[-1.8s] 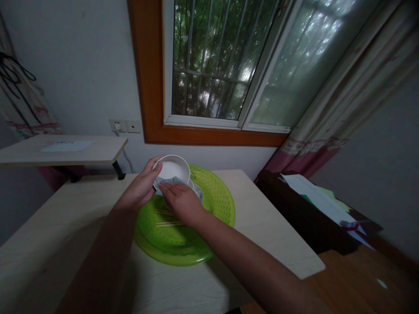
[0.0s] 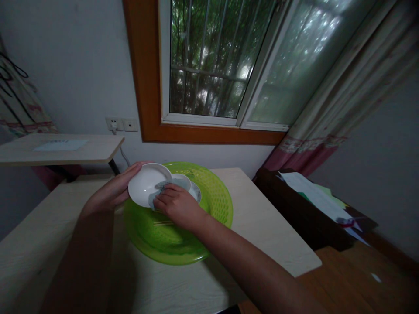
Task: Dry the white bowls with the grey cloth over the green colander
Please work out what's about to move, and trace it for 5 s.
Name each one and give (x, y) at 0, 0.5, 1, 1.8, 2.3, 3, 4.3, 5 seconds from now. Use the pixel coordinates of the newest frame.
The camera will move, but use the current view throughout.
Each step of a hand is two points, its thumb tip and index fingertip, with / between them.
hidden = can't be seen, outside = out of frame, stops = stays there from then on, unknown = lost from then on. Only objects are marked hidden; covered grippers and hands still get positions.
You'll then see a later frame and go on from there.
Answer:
white bowl: (149, 184) (154, 183) (164, 176) (150, 182) (148, 184) (165, 181) stops
grey cloth: (159, 192) (162, 190) (170, 187) (161, 189) (163, 188) (161, 190) (167, 182) (164, 191)
left hand: (147, 167)/(151, 164) (153, 166)/(156, 164) (157, 162)/(160, 161) (149, 169)/(151, 167) (150, 171)/(155, 167) (162, 169)/(165, 165) stops
right hand: (159, 207)/(160, 206) (163, 204)/(164, 203) (163, 200)/(160, 196) (160, 204)/(162, 203) (162, 200)/(165, 200) (150, 219)/(152, 190) (152, 214)/(155, 186) (151, 219)/(162, 201)

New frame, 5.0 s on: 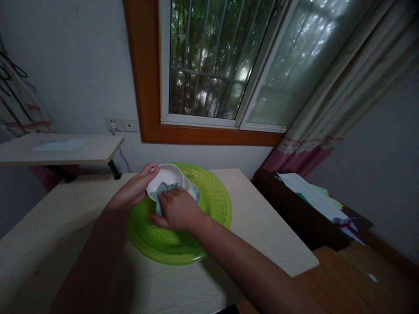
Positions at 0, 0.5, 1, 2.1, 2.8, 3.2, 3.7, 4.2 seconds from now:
white bowl: (165, 181) (170, 180) (165, 177) (163, 176) (170, 177) (162, 180) (152, 186) (167, 175)
right hand: (150, 219)/(161, 201) (148, 223)/(151, 187) (149, 211)/(161, 198) (162, 201)/(155, 190) (159, 201)/(156, 191) (163, 203)/(160, 200) (162, 205)/(164, 205) (163, 199)/(157, 192)

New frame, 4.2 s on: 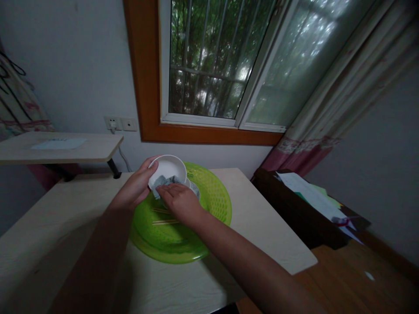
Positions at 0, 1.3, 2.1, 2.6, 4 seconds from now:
white bowl: (167, 174) (167, 174) (166, 175) (160, 176) (153, 181)
left hand: (161, 163)/(163, 158) (160, 165)/(160, 162) (160, 164)/(161, 159) (154, 166)/(156, 159) (153, 169)/(155, 160)
right hand: (163, 198)/(157, 191) (161, 199)/(157, 191) (162, 198)/(158, 191) (160, 200)/(157, 195) (159, 204)/(161, 202)

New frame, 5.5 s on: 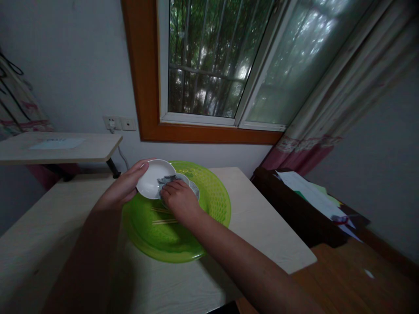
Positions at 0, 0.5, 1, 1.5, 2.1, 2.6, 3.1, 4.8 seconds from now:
right hand: (164, 197)/(164, 196) (152, 212)/(153, 191) (164, 199)/(162, 189) (155, 215)/(152, 192) (165, 199)/(162, 188) (163, 204)/(158, 192) stops

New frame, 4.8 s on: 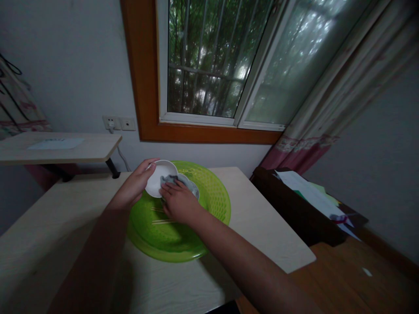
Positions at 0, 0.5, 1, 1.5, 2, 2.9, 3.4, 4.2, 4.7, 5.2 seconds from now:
white bowl: (161, 178) (161, 179) (161, 178) (160, 179) (161, 179) (160, 179) (162, 178) (154, 183) (160, 178) (162, 176)
grey cloth: (170, 182) (166, 185) (158, 188) (173, 182) (156, 193) (172, 180) (163, 187) (168, 180) (168, 183) (164, 186)
left hand: (158, 165)/(160, 160) (158, 165)/(161, 161) (157, 165)/(160, 160) (158, 166)/(161, 161) (158, 165)/(161, 161) (158, 165)/(159, 161) (158, 165)/(161, 161) (154, 168)/(152, 164) (156, 166)/(158, 160) (157, 165)/(158, 161)
right hand: (162, 205)/(160, 191) (162, 209)/(158, 194) (156, 215)/(151, 191) (167, 201)/(164, 188) (157, 213)/(151, 188) (160, 206)/(162, 189) (158, 209)/(153, 191) (164, 198)/(164, 196) (159, 205)/(155, 191) (158, 199)/(154, 192)

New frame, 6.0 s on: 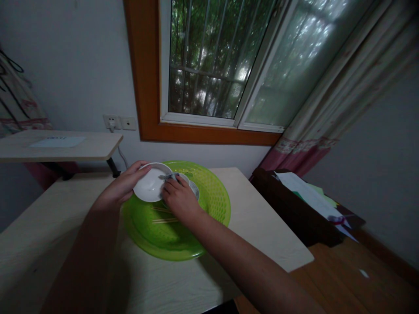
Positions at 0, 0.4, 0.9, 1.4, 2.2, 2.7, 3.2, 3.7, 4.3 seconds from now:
white bowl: (153, 181) (160, 177) (160, 176) (161, 176) stops
grey cloth: (168, 182) (165, 186) (168, 185) (170, 186) (175, 183) (168, 181) (159, 186) (171, 179) (161, 186)
right hand: (163, 196)/(164, 194) (158, 211)/(154, 189) (161, 205)/(155, 189) (162, 211)/(152, 189) (166, 197)/(162, 187) (161, 209)/(154, 190) (157, 213)/(148, 189) (165, 200)/(161, 186) (161, 206)/(152, 184)

